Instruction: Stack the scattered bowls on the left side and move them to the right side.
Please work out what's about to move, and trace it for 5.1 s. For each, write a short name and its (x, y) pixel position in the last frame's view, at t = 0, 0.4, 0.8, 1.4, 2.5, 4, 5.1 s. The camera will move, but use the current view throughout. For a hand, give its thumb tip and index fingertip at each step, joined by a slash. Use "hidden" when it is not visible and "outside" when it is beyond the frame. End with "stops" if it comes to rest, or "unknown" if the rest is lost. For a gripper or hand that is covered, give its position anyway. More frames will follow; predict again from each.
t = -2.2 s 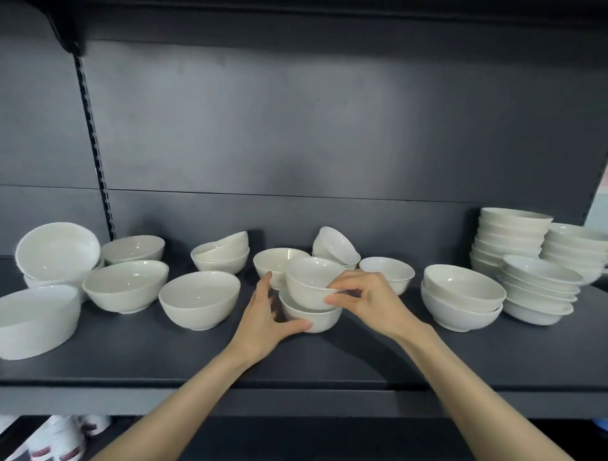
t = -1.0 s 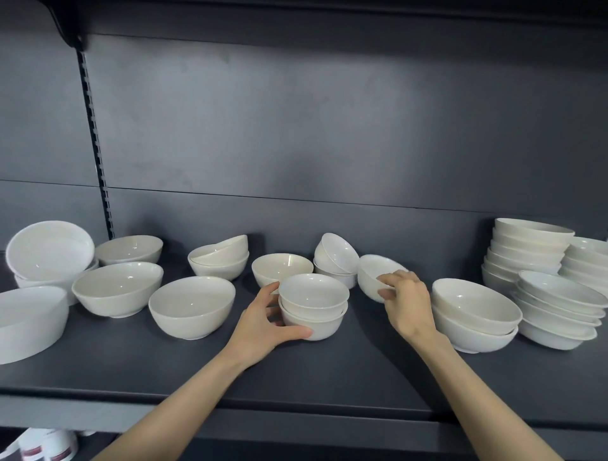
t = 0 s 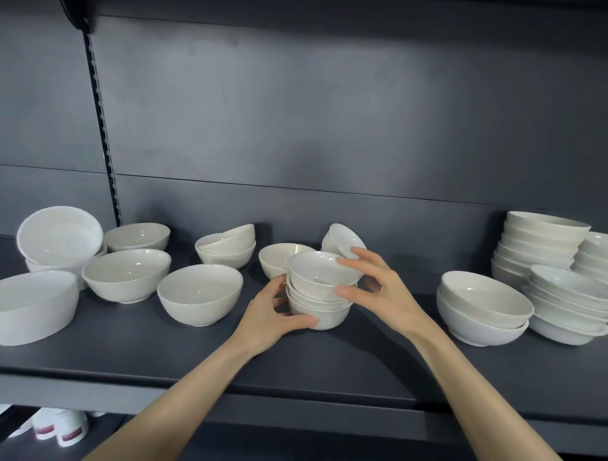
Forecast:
white flared bowl: (319, 317) (320, 315) (336, 311) (351, 305) stops
white flared bowl: (319, 302) (320, 301) (336, 296) (353, 291) stops
white flared bowl: (324, 275) (324, 275) (342, 272) (359, 269) stops
cream ceramic bowl: (281, 259) (281, 259) (281, 259) (281, 259) (289, 263) (83, 252) (120, 213)
cream ceramic bowl: (126, 276) (126, 276) (126, 276) (126, 276) (126, 276) (126, 276) (145, 252)
left hand: (318, 324)/(302, 276) (315, 323)/(302, 284) (327, 321)/(315, 283) (300, 283)/(294, 261) (287, 278)/(274, 280) (88, 273)/(94, 245) (122, 241)/(118, 190)
right hand: (336, 287)/(334, 261) (331, 288)/(338, 260) (350, 284)/(356, 258) (354, 298)/(377, 251) (335, 276)/(345, 233) (118, 269)/(122, 267) (148, 257)/(154, 245)

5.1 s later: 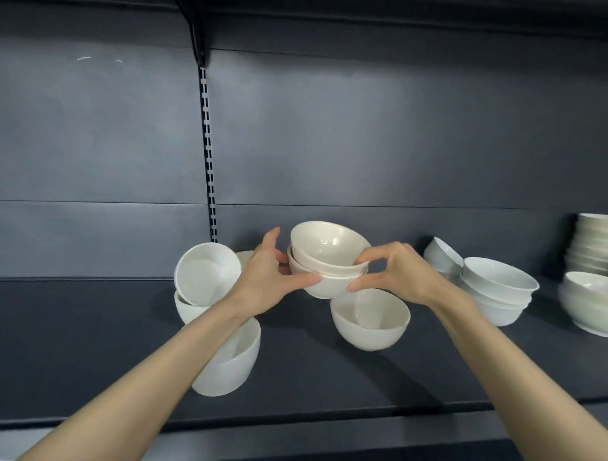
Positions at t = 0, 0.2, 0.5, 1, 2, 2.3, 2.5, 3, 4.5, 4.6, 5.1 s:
cream ceramic bowl: (329, 247) (362, 259) (375, 282) (373, 288) (368, 286) (368, 286) (365, 275) (356, 279) (367, 286) stops
cream ceramic bowl: (327, 283) (359, 295) (369, 314) (363, 315) (353, 313) (352, 312) (349, 303) (343, 308) (362, 337) stops
cream ceramic bowl: (371, 319) (371, 319) (371, 319) (371, 319) (359, 335) (355, 334) (350, 325) (341, 329) (363, 360) stops
left hand: (320, 274)/(282, 223) (357, 290)/(333, 261) (373, 310)/(347, 285) (375, 313)/(348, 292) (388, 347)/(346, 299) (390, 346)/(346, 303) (386, 335)/(343, 296) (372, 336)/(333, 301) (235, 240)/(228, 250) (236, 243)/(229, 257) (232, 238)/(235, 243)
right hand: (346, 288)/(347, 275) (385, 299)/(387, 287) (406, 318)/(406, 307) (405, 308)/(391, 278) (399, 320)/(389, 271) (400, 324)/(387, 271) (396, 310)/(387, 260) (387, 316)/(379, 269) (266, 247)/(270, 251) (264, 249)/(267, 258) (271, 240)/(266, 243)

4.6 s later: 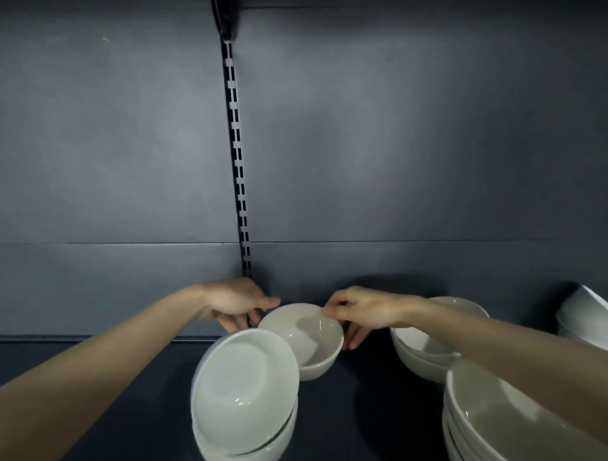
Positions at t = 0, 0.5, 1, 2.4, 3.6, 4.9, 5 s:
cream ceramic bowl: (524, 414) (524, 414) (524, 414) (529, 451) (448, 427) (439, 402) (447, 397)
cream ceramic bowl: (465, 442) (465, 442) (465, 442) (454, 422) (408, 415) (427, 414) (436, 411)
cream ceramic bowl: (451, 451) (451, 451) (451, 451) (433, 430) (396, 428) (424, 438) (434, 437)
cream ceramic bowl: (304, 339) (304, 317) (432, 271) (596, 443) (500, 427) (479, 393) (488, 390)
pair of cream bowls: (432, 342) (432, 342) (432, 342) (432, 342) (457, 342) (520, 376) (537, 389)
left hand: (281, 299)/(270, 318) (275, 293)/(280, 299) (417, 303)/(401, 233) outside/(512, 430) outside/(394, 389) outside/(383, 382) (495, 460)/(383, 385)
right hand: (322, 309)/(324, 317) (331, 295)/(323, 297) (463, 245)/(441, 241) outside/(541, 372) (510, 346)/(495, 310) (593, 445)/outside outside

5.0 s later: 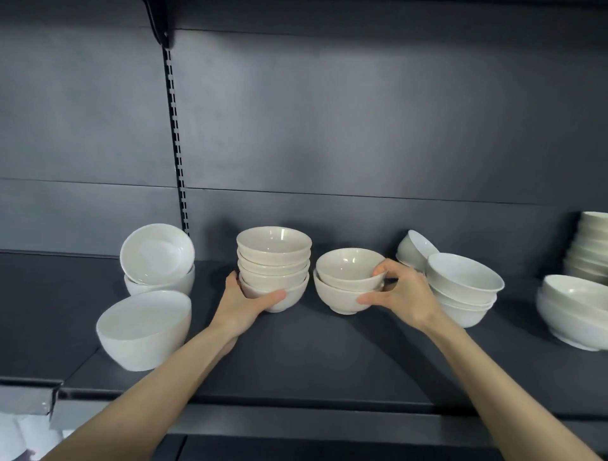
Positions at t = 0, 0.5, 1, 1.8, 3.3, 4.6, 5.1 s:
cream ceramic bowl: (274, 266) (279, 266) (279, 266) (279, 266) (279, 266) (292, 251) (294, 248)
cream ceramic bowl: (274, 280) (279, 280) (279, 280) (279, 280) (279, 280) (291, 261) (294, 258)
cream ceramic bowl: (275, 298) (280, 297) (280, 297) (280, 297) (280, 297) (293, 276) (297, 271)
cream ceramic bowl: (274, 245) (282, 248) (282, 248) (282, 248) (282, 248) (292, 239) (295, 237)
pair of cream bowls: (350, 280) (351, 287) (348, 287) (350, 290) (278, 228) (293, 216) (295, 215)
left hand: (288, 294)/(249, 269) (323, 327)/(295, 304) (354, 321)/(338, 286) (351, 322)/(334, 286) (273, 254)/(251, 230) (301, 268)/(274, 237) (279, 269)/(274, 268)
right hand: (356, 302)/(373, 286) (366, 312)/(377, 298) (369, 296)/(377, 294) (367, 310)/(369, 270) (288, 242)/(303, 213) (302, 234)/(320, 201) (310, 231)/(323, 203)

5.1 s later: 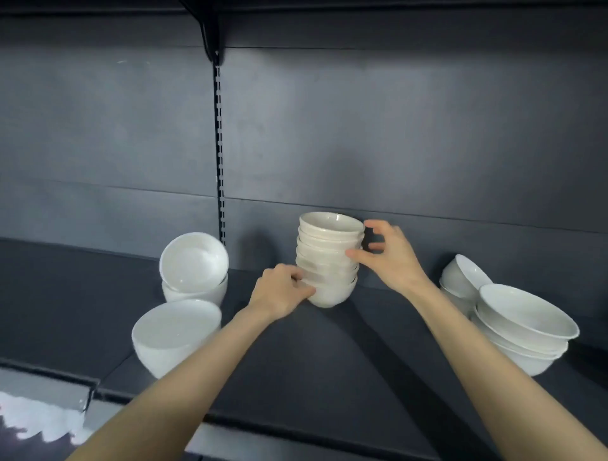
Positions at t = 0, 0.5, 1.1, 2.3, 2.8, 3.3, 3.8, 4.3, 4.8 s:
deep white bowl: (175, 335) (185, 335) (219, 273) (197, 248) (242, 254) stops
deep white bowl: (194, 262) (194, 262) (194, 262) (194, 277) (237, 279) (242, 279) stops
deep white bowl: (196, 296) (196, 296) (196, 296) (198, 304) (236, 306) (241, 305) stops
left hand: (312, 287)/(306, 285) (183, 326)/(160, 299) (169, 291)/(154, 247) (183, 288)/(191, 253) (234, 287)/(231, 259) (232, 288)/(232, 261) (236, 289)/(234, 262) (230, 300)/(224, 306) (402, 334)/(397, 313)
right hand: (346, 249)/(361, 220) (221, 324)/(226, 286) (204, 303)/(218, 298) (185, 261)/(198, 255) (237, 269)/(241, 258) (251, 265)/(258, 255) (248, 264)/(255, 255) (286, 281)/(294, 266) (493, 304)/(496, 299)

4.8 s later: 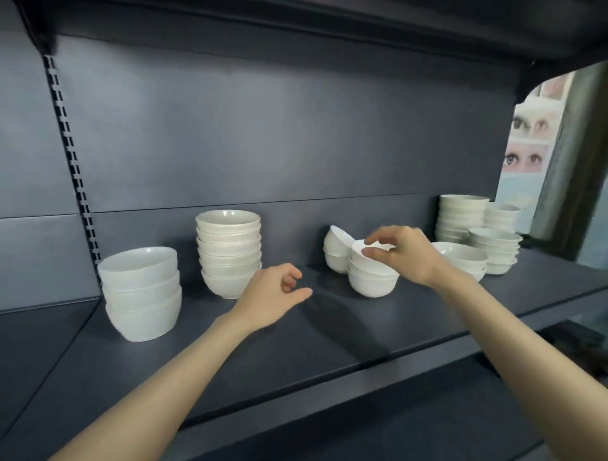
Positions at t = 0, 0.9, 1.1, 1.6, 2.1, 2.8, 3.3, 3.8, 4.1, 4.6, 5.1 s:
white flared bowl: (372, 285) (370, 291) (371, 291) (327, 295) (321, 291) (323, 290) (324, 289) (328, 288) (330, 287) stops
white flared bowl: (372, 271) (367, 277) (369, 277) (326, 280) (320, 276) (321, 275) (322, 276) (326, 278) stops
white flared bowl: (371, 256) (369, 258) (369, 257) (323, 260) (315, 258) (314, 258) (314, 259) (319, 272) (320, 272) (321, 270) (318, 268)
pair of white flared bowls: (338, 249) (338, 249) (338, 249) (338, 249) (344, 248) (347, 253) (351, 219) (322, 241) (322, 242) (318, 241) (315, 239)
left hand: (311, 290)/(303, 277) (388, 283)/(360, 252) (385, 280)/(365, 251) (342, 283)/(321, 257) (339, 278)/(309, 254) (340, 279)/(303, 253) (339, 283)/(307, 261) (340, 281)/(311, 258) (340, 279)/(313, 258) (333, 259)/(308, 251) (323, 244)/(296, 219)
right hand: (362, 249)/(362, 246) (392, 267)/(382, 244) (392, 265)/(383, 246) (340, 267)/(338, 245) (352, 252)/(350, 243) (349, 264)/(346, 248) (358, 230)/(363, 231) (338, 255)/(343, 244) (342, 247)/(339, 227) (339, 250)/(338, 225) (337, 257)/(333, 225)

